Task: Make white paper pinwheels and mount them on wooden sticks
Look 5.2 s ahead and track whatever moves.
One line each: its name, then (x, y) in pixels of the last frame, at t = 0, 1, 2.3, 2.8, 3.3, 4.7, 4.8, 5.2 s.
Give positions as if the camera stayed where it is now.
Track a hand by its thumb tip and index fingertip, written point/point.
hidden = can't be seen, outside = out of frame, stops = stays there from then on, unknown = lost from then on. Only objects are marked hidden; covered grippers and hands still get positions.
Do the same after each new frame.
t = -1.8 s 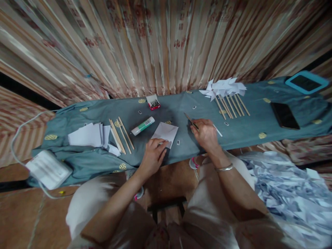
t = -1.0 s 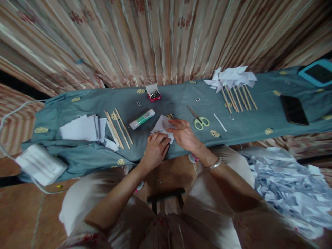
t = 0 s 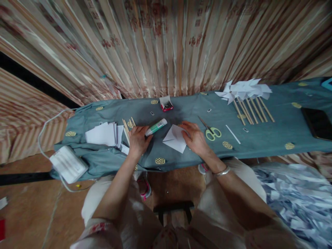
green and white glue stick: (156, 127) (194, 123) (190, 128) (186, 128) (186, 128) (182, 131) (183, 131) (184, 133)
white glue stick cap: (147, 133) (165, 137) (155, 129) stops
left hand: (151, 135)/(149, 128) (170, 138)/(170, 133) (182, 156)/(183, 142) (182, 155)/(183, 141) (183, 155)/(182, 144) stops
right hand: (183, 131)/(177, 126) (190, 124)/(189, 130) (180, 134)/(185, 133) (177, 135)/(183, 132) (176, 136)/(183, 132) (173, 140)/(180, 136) stops

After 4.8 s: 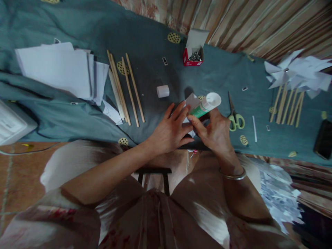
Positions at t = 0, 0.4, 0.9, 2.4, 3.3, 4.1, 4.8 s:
green and white glue stick: (204, 107) (205, 110) (219, 104) (215, 105) (210, 107) (210, 103) (214, 102)
right hand: (189, 117)/(196, 113) (190, 119)/(198, 116) (202, 110)/(204, 109) (197, 115)/(201, 113) (192, 117)/(198, 116) (192, 112)/(198, 110) (197, 112)/(202, 110)

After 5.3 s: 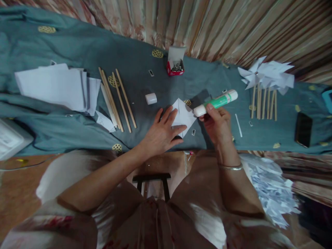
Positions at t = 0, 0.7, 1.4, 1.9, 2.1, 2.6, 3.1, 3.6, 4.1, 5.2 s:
white paper square for a pinwheel: (182, 118) (199, 121) (199, 121) (199, 121) (199, 121) (199, 121) (196, 118) (193, 116) (193, 111) (191, 110)
green and white glue stick: (216, 102) (211, 108) (198, 111) (195, 113) (190, 114) (166, 97) (153, 94) stops
white glue stick cap: (151, 99) (153, 101) (169, 113) (172, 114) (171, 116) (151, 103) (139, 99) stops
left hand: (180, 140)/(186, 127) (157, 106)/(156, 98) (174, 120)/(172, 108) (175, 121)/(173, 109) (175, 122)/(173, 111) (162, 106)/(159, 98) (171, 130)/(175, 119) (176, 131)/(177, 129) (178, 129)/(178, 128) (177, 129)/(179, 127)
right hand: (206, 106)/(202, 110) (211, 103)/(204, 107) (196, 113)/(195, 110) (192, 114)/(191, 113) (189, 114)/(188, 115) (195, 112)/(192, 108) (190, 130)/(184, 126) (193, 131)/(185, 127) (185, 127)/(183, 128) (182, 128)/(181, 124)

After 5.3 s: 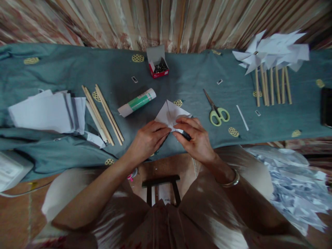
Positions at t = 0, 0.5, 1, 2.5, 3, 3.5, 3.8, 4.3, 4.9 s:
white paper square for a pinwheel: (172, 117) (172, 117) (171, 116) (169, 121) (170, 124) (174, 132) stops
left hand: (169, 134)/(172, 132) (168, 134)/(172, 131) (168, 134)/(171, 131) (156, 127)/(162, 127) (171, 137)/(169, 136) (170, 144)/(168, 143) (169, 146)/(168, 144) (171, 148)/(174, 142) (172, 147)/(174, 145)
right hand: (175, 132)/(172, 128) (176, 131)/(172, 128) (180, 131)/(168, 125) (191, 121)/(182, 114) (192, 125)/(182, 121) (185, 141)/(178, 133) (181, 145)/(177, 144) (177, 137)/(175, 139) (176, 135)/(176, 138)

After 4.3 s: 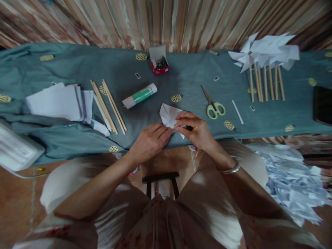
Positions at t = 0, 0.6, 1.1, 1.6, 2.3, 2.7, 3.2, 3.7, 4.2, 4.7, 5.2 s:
left hand: (170, 137)/(172, 132) (170, 136)/(172, 135) (171, 136)/(173, 135) (170, 136)/(172, 134) (171, 135)/(172, 134) (171, 135)/(172, 135) (172, 135)/(171, 135) (171, 135)/(173, 134) (161, 126)/(164, 124) (169, 132)/(168, 132) (169, 140)/(168, 139)
right hand: (175, 128)/(174, 129) (175, 126)/(175, 128) (175, 126)/(175, 129) (178, 130)/(175, 127) (178, 130)/(171, 124) (178, 130)/(170, 124) (177, 133)/(166, 125) (186, 120)/(178, 108) (188, 124)/(179, 119) (187, 128)/(178, 120) (179, 131)/(177, 132)

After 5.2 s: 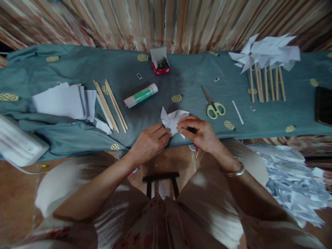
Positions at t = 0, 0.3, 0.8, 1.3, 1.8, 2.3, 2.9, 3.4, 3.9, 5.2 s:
left hand: (169, 138)/(168, 138) (169, 139)/(176, 133) (170, 138)/(173, 135) (170, 138)/(172, 135) (171, 138)/(172, 136) (171, 138)/(172, 136) (170, 138)/(172, 135) (162, 128)/(165, 126) (169, 137)/(169, 135) (170, 143)/(175, 139)
right hand: (179, 130)/(177, 131) (178, 126)/(175, 129) (177, 125)/(175, 129) (177, 126)/(175, 127) (176, 126)/(173, 126) (177, 131)/(169, 127) (185, 119)/(179, 107) (184, 120)/(182, 112) (185, 125)/(181, 117) (177, 129)/(176, 133)

